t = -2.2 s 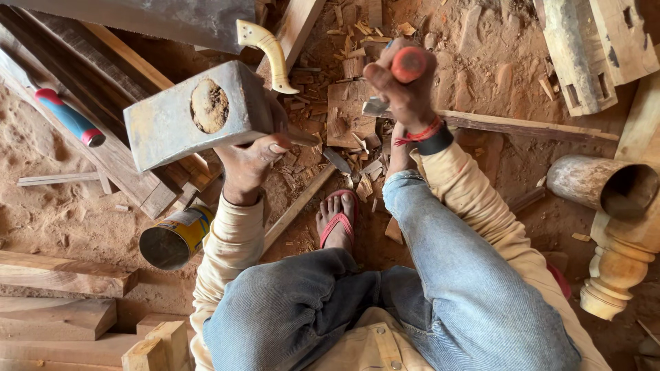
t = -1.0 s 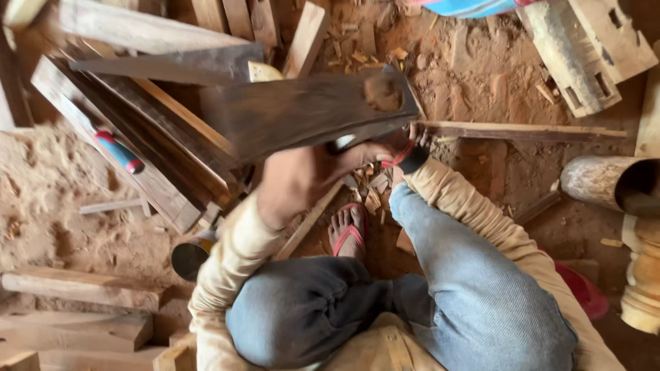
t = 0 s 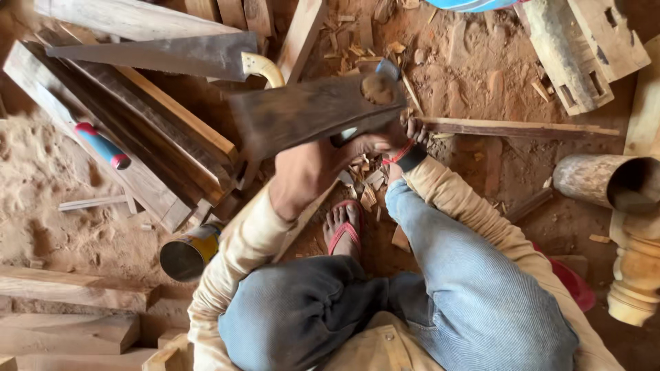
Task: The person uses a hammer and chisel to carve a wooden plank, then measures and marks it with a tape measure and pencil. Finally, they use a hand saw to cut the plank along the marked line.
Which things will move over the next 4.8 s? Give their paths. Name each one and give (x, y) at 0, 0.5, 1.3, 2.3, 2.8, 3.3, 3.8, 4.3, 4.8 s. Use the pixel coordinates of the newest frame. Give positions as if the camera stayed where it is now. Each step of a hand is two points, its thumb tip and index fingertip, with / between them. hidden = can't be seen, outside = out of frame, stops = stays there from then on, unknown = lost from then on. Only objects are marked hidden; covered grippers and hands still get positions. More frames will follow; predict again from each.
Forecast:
metal adze hammer with wooden handle: (320, 108) (335, 112) (336, 133) (254, 163) (249, 157) (250, 151) (253, 152) (252, 155) (253, 147)
chisel with orange handle: hidden hidden hidden hidden (401, 85) (380, 94) (377, 83) (381, 85) (378, 89)
left hand: (365, 141)/(358, 108) (375, 140)/(365, 109) (346, 142)/(331, 131) (324, 182)/(304, 129) (320, 179)/(291, 117) (322, 178)/(290, 111) (326, 180)/(292, 108) (325, 182)/(292, 114) (326, 172)/(291, 103)
right hand: (350, 144)/(348, 114) (354, 142)/(350, 116) (348, 137)/(344, 118) (342, 147)/(333, 143) (370, 81)/(385, 89) (348, 97)/(365, 101) (347, 87)/(364, 95) (352, 87)/(365, 97) (348, 97)/(366, 97)

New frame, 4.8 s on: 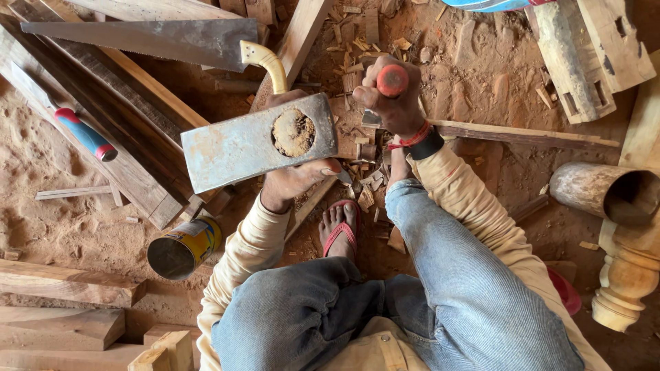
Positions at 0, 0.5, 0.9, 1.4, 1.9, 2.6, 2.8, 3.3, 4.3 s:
metal adze hammer with wooden handle: (260, 142) (254, 148) (321, 96) (328, 96) (330, 104) (266, 154) (336, 113) (338, 101) (340, 104)
chisel with orange handle: (390, 85) (376, 106) hidden hidden hidden hidden hidden hidden hidden
left hand: (338, 170)/(301, 97) (330, 174)/(333, 140) (365, 133)/(351, 83) (368, 148)/(354, 102) (366, 144)/(351, 97) (345, 142)/(335, 107) (365, 135)/(350, 103) (368, 133)/(350, 105) (367, 135)/(345, 109)
right hand: (358, 91)/(376, 93) (350, 112)/(362, 113) (351, 136)/(355, 84) (344, 137)/(349, 90) (343, 137)/(347, 95) (349, 132)/(353, 96) (345, 133)/(348, 98) (353, 125)/(350, 91) (347, 134)/(351, 91)

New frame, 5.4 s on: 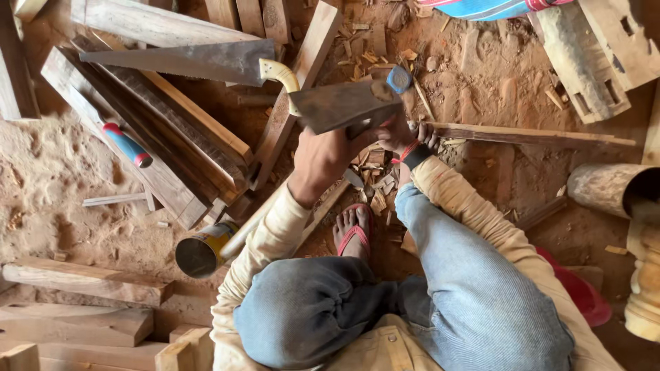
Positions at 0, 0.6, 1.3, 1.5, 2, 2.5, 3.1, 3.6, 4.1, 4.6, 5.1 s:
metal adze hammer with wooden handle: (342, 106) (264, 133) (282, 141) (282, 142) (271, 148) (272, 151) (270, 149) (270, 146) (262, 145) (262, 151) (272, 121)
chisel with orange handle: hidden (373, 128) (430, 102) (430, 102) (409, 67) (402, 83) (407, 85) (396, 97) (412, 81) (404, 79) hidden
left hand: (379, 137)/(363, 109) (329, 144)/(330, 140) (344, 158)/(354, 154) (346, 156)/(354, 155) (337, 160)/(343, 163) (339, 169)/(343, 170) (335, 164)/(339, 160) (332, 157)/(332, 149) (324, 155)/(325, 144) (328, 164)/(327, 162) (347, 177)/(330, 132)
right hand: (357, 122)/(365, 88) (349, 135)/(363, 132) (387, 139)/(397, 131) (383, 140)/(398, 132) (394, 74)/(405, 49) (374, 86)/(389, 79) (375, 86)/(392, 83) (365, 100)/(381, 97) (381, 78)/(393, 83) (371, 76)/(387, 83) (365, 101)/(376, 93)

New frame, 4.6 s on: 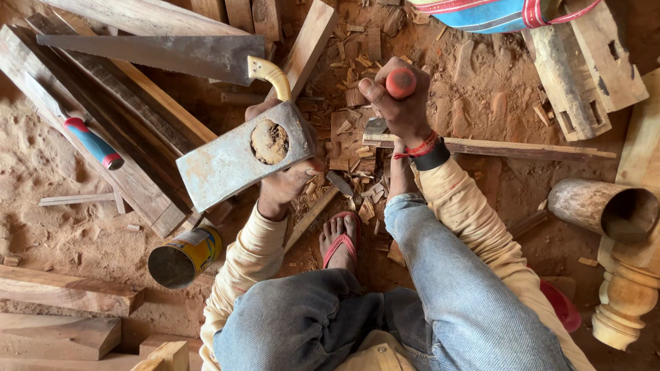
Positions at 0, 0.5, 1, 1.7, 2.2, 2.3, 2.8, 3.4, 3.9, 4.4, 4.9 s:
metal adze hammer with wooden handle: (245, 155) (262, 131) (316, 58) (345, 95) (341, 102) (334, 94) (335, 86) (332, 119) (363, 73) (282, 118) (292, 118)
chisel with orange handle: (398, 88) hidden hidden hidden hidden hidden hidden hidden hidden (422, 97) (411, 82)
left hand: (316, 172)/(314, 169) (340, 193)/(324, 145) (386, 153)/(373, 108) (385, 137)/(362, 110) (384, 140)/(371, 99) (379, 148)/(357, 90) (372, 141)/(349, 97) (380, 148)/(367, 108) (404, 126)/(382, 81) (355, 140)/(343, 110) (363, 136)/(327, 72)
right hand: (365, 83)/(380, 90) (357, 108)/(368, 100) (357, 132)/(356, 109) (361, 123)/(366, 93) (355, 130)/(353, 107) (360, 130)/(359, 98) (360, 124)/(364, 109) (357, 141)/(358, 110) (375, 104)/(384, 91) (395, 88)/(411, 93) (445, 53)/(441, 52)

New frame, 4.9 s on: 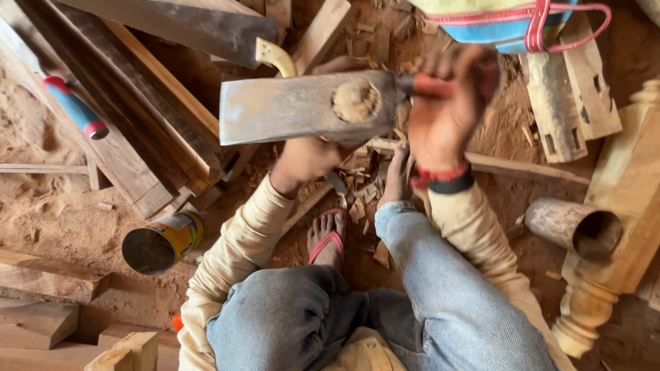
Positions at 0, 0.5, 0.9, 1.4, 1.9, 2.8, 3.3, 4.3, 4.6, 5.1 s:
metal adze hammer with wooden handle: (307, 107) (306, 107) (247, 124) (274, 85) (275, 76) (285, 68) (292, 72) (288, 89) (277, 83) (284, 111)
chisel with orange handle: (428, 87) (407, 164) (335, 177) (366, 139) (373, 123) (386, 114) (387, 121) (408, 122) (407, 119) (377, 125)
long narrow wooden plank: (485, 164) (485, 164) (485, 164) (468, 145) (467, 153) (483, 166) (474, 166) stops
left hand: (375, 134)/(349, 65) (355, 147)/(356, 113) (323, 148)/(330, 120) (334, 138)/(326, 94) (342, 123)/(341, 91) (352, 113)/(350, 82) (358, 118)/(353, 86) (340, 139)/(342, 100) (343, 125)/(344, 100) (344, 147)/(340, 108)
right hand: (465, 62)/(460, 62) (412, 203)/(426, 159) (404, 149)/(407, 128) (423, 161)/(439, 115) (432, 155)/(428, 131) (449, 160)/(437, 137) (417, 147)/(424, 96) (379, 116)/(389, 120) (378, 114)/(390, 119) (348, 123)/(357, 115)

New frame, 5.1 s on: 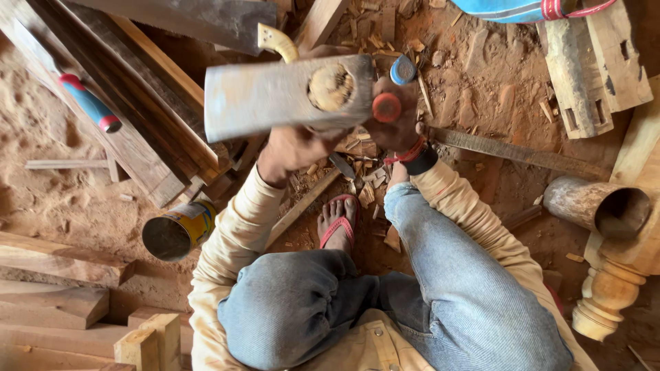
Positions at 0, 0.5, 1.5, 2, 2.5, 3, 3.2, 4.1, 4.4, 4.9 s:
metal adze hammer with wooden handle: (289, 98) (340, 84) (282, 168) (359, 166) (282, 166) (365, 130) (338, 150) (261, 130) (244, 128) (268, 129)
chisel with orange handle: (386, 108) (386, 120) (422, 111) hidden hidden hidden hidden (425, 89) (423, 85) (424, 81)
left hand: (351, 132)/(345, 92) (357, 115)/(357, 88) (340, 172)/(348, 139) (362, 180)/(372, 146) (348, 172)/(363, 139) (341, 143)/(344, 122) (350, 152)/(355, 124) (332, 159)/(325, 113) (279, 128)/(314, 111) (336, 135)/(332, 108)
right hand: (356, 108)/(364, 99) (386, 120)/(386, 87) (393, 108)/(402, 112) (370, 144)/(380, 126) (376, 138)/(381, 102) (377, 128)/(374, 98) (380, 126)/(386, 101) (409, 87)/(427, 63) (401, 78)/(413, 73) (398, 73)/(409, 71)

